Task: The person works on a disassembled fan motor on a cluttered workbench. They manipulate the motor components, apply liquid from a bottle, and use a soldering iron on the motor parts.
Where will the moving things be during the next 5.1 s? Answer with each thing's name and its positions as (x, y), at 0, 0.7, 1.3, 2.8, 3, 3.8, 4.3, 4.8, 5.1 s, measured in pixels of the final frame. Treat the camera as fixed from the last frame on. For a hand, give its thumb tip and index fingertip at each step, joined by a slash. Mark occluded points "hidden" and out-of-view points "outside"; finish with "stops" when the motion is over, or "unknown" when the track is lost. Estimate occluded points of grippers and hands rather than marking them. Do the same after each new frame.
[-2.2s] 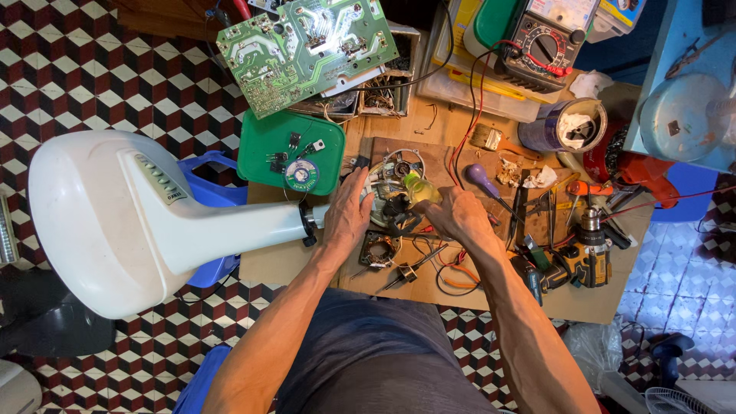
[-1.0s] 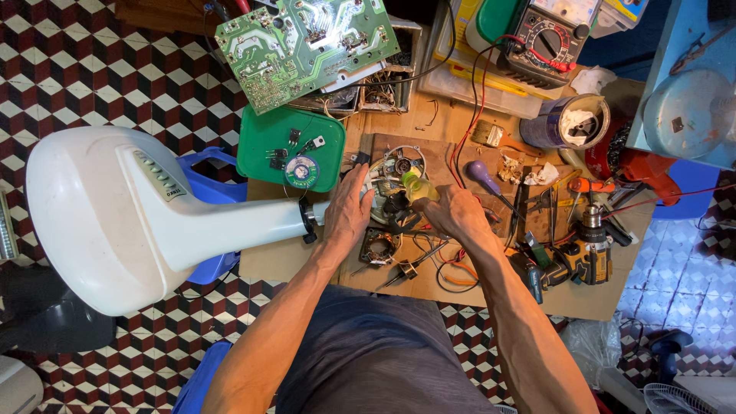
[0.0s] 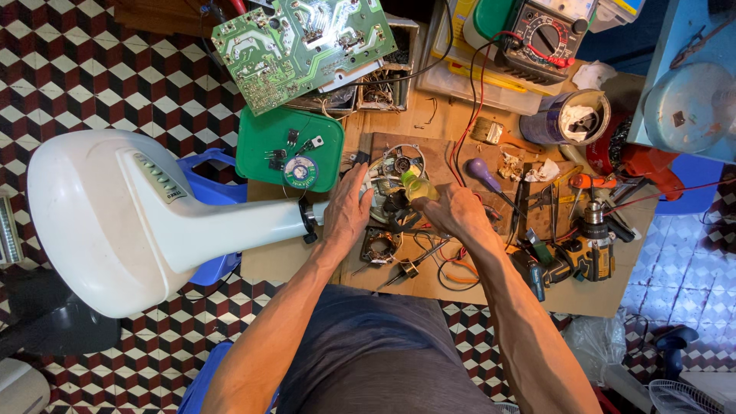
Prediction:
left hand: (371, 191)/(363, 164) (371, 193)/(363, 165) (388, 189)/(386, 163) (383, 187)/(382, 159) stops

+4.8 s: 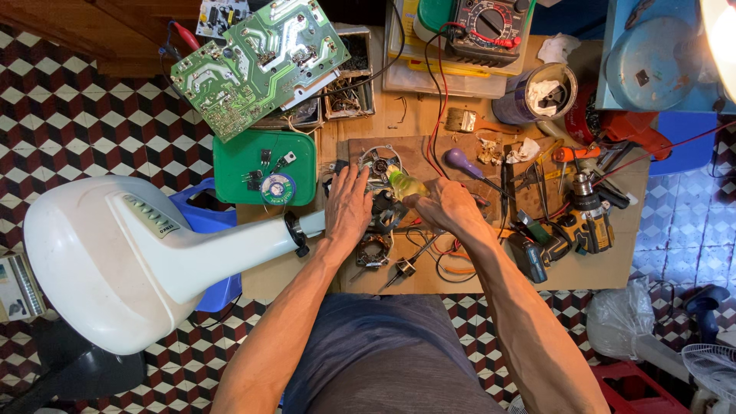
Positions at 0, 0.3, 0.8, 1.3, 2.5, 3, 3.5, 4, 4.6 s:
clear oil bottle with green cap: (411, 187) (410, 187) (408, 187) (406, 186) (406, 187) (463, 230) (464, 275) (493, 277) (506, 270)
motor rotor with steel shaft: (405, 267) (405, 267) (405, 267) (405, 267) (405, 267) (405, 267) (410, 269) (430, 280) (445, 268)
left hand: (370, 194)/(364, 167) (371, 193)/(364, 166) (369, 195)/(363, 167) (368, 197)/(364, 168) (370, 194)/(363, 166) (376, 252)/(377, 236) (421, 281)/(406, 258) (446, 284)/(421, 269) (468, 280)/(441, 255)
right hand: (408, 199)/(421, 208) (408, 199)/(417, 205) (406, 200)/(416, 206) (401, 198)/(420, 213) (401, 198)/(416, 209) (462, 251)/(472, 225) (471, 293)/(472, 268) (501, 301)/(495, 261) (513, 299)/(511, 254)

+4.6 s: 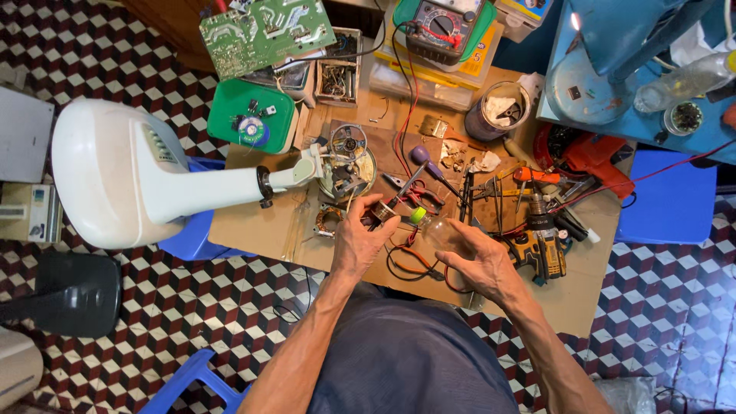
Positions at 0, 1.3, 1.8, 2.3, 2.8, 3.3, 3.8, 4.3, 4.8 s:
clear oil bottle with green cap: (440, 231) (461, 185) (483, 182) (477, 183) (475, 182) (479, 181) (476, 180) (474, 180) (469, 180)
motor rotor with steel shaft: (381, 212) (412, 140) (434, 141) (424, 148) (422, 152) (422, 151) (422, 151) (415, 147) (416, 147)
left hand: (395, 221)/(379, 198) (419, 145)/(412, 130) (426, 131)/(432, 141) (421, 141)/(424, 144) (419, 144)/(423, 147) (417, 145)/(423, 145) (412, 135)/(423, 151) (403, 129)/(424, 152) (404, 129)/(420, 153)
right hand: (440, 257)/(450, 222) (449, 204)/(474, 179) (475, 201)/(497, 175) (472, 203)/(491, 173) (471, 200)/(487, 171) (475, 198)/(486, 171) (472, 199)/(487, 171) (470, 200)/(485, 171) (467, 201)/(479, 171)

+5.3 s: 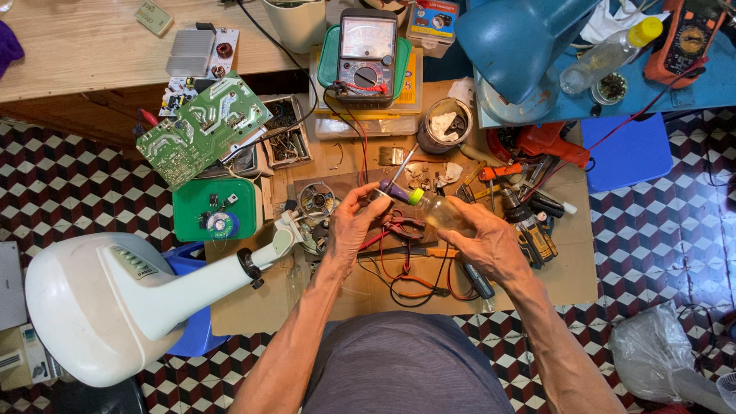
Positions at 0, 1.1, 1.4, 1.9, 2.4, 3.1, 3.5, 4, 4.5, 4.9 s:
clear oil bottle with green cap: (440, 212) (433, 223) (433, 223) (423, 218) (423, 216) (419, 221) (428, 217) (422, 215) (440, 220) (422, 225)
motor rotor with steel shaft: (379, 199) (372, 207) (364, 204) (362, 203) (361, 205) (360, 207) (325, 219) (280, 291) (286, 291) (294, 284)
left hand: (384, 202)/(379, 187) (379, 221)/(376, 195) (367, 207)/(356, 192) (346, 193)/(367, 207) (345, 194)/(367, 208) (342, 197)/(365, 210) (305, 213)/(326, 220) (263, 291)/(276, 288) (275, 293)/(287, 291) (286, 287)/(291, 280)
right hand: (442, 236)/(449, 199) (434, 246)/(442, 209) (434, 245)/(439, 208) (425, 243)/(430, 204) (424, 240)/(429, 202) (420, 244)/(424, 208) (424, 242)/(435, 211) (417, 223)/(434, 199) (433, 224)/(454, 208) (417, 233)/(435, 211)

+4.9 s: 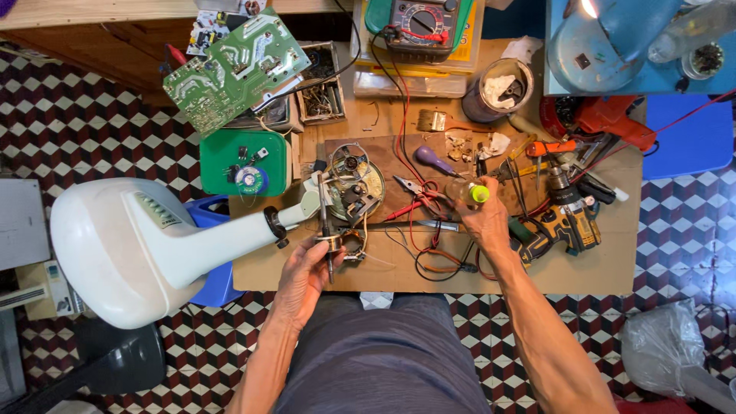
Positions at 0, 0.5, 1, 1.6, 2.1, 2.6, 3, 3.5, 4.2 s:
motor rotor with steel shaft: (329, 243) (330, 234) (382, 236) (387, 264) (390, 282) (405, 281) (405, 269) (386, 210) (410, 236)
left hand: (321, 246)/(325, 238) (320, 240)/(334, 234) (378, 237)/(384, 234) (381, 262)/(394, 267) (387, 280)/(390, 278) (346, 262)/(350, 252) (341, 201)/(331, 184) (332, 162)/(326, 149) (362, 217)/(343, 182)
right hand: (456, 202)/(480, 180) (456, 203)/(483, 180) (380, 270)/(401, 234) (375, 283)/(402, 259) (381, 296)/(401, 277) (399, 294)/(415, 281) (397, 279)/(414, 267) (377, 217)/(401, 205) (407, 244)/(421, 236)

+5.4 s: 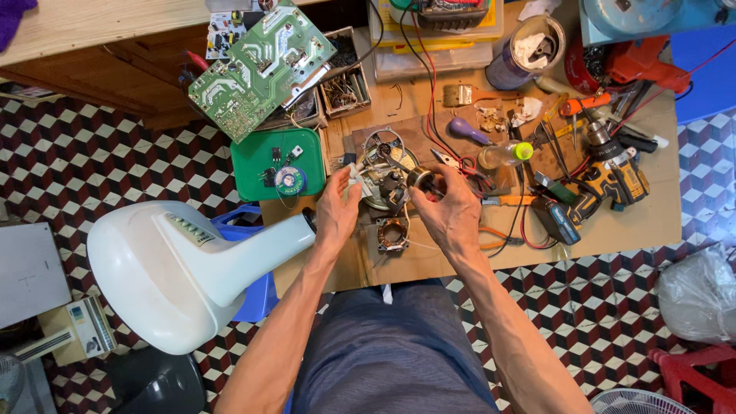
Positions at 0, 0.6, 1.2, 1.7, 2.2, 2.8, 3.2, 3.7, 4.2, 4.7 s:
motor rotor with steel shaft: (421, 181) (408, 159) (387, 166) (388, 177) (388, 181) (391, 184) (394, 184) (392, 182) (390, 176) (388, 164)
left hand: (358, 186)/(346, 170) (369, 151)/(365, 144) (370, 148)/(367, 151) (368, 154)/(365, 150) (369, 157)/(366, 153) (371, 159)/(366, 156) (373, 162)/(363, 143) (371, 161)/(365, 143) (373, 163)/(367, 146) (372, 168)/(370, 147)
right hand: (413, 191)/(433, 171) (399, 170)/(416, 146) (377, 176)/(398, 159) (376, 176)/(403, 180) (376, 184)/(402, 178) (383, 190)/(408, 186) (385, 188)/(409, 185) (408, 179)/(391, 190) (383, 189)/(404, 172) (383, 171)/(399, 164)

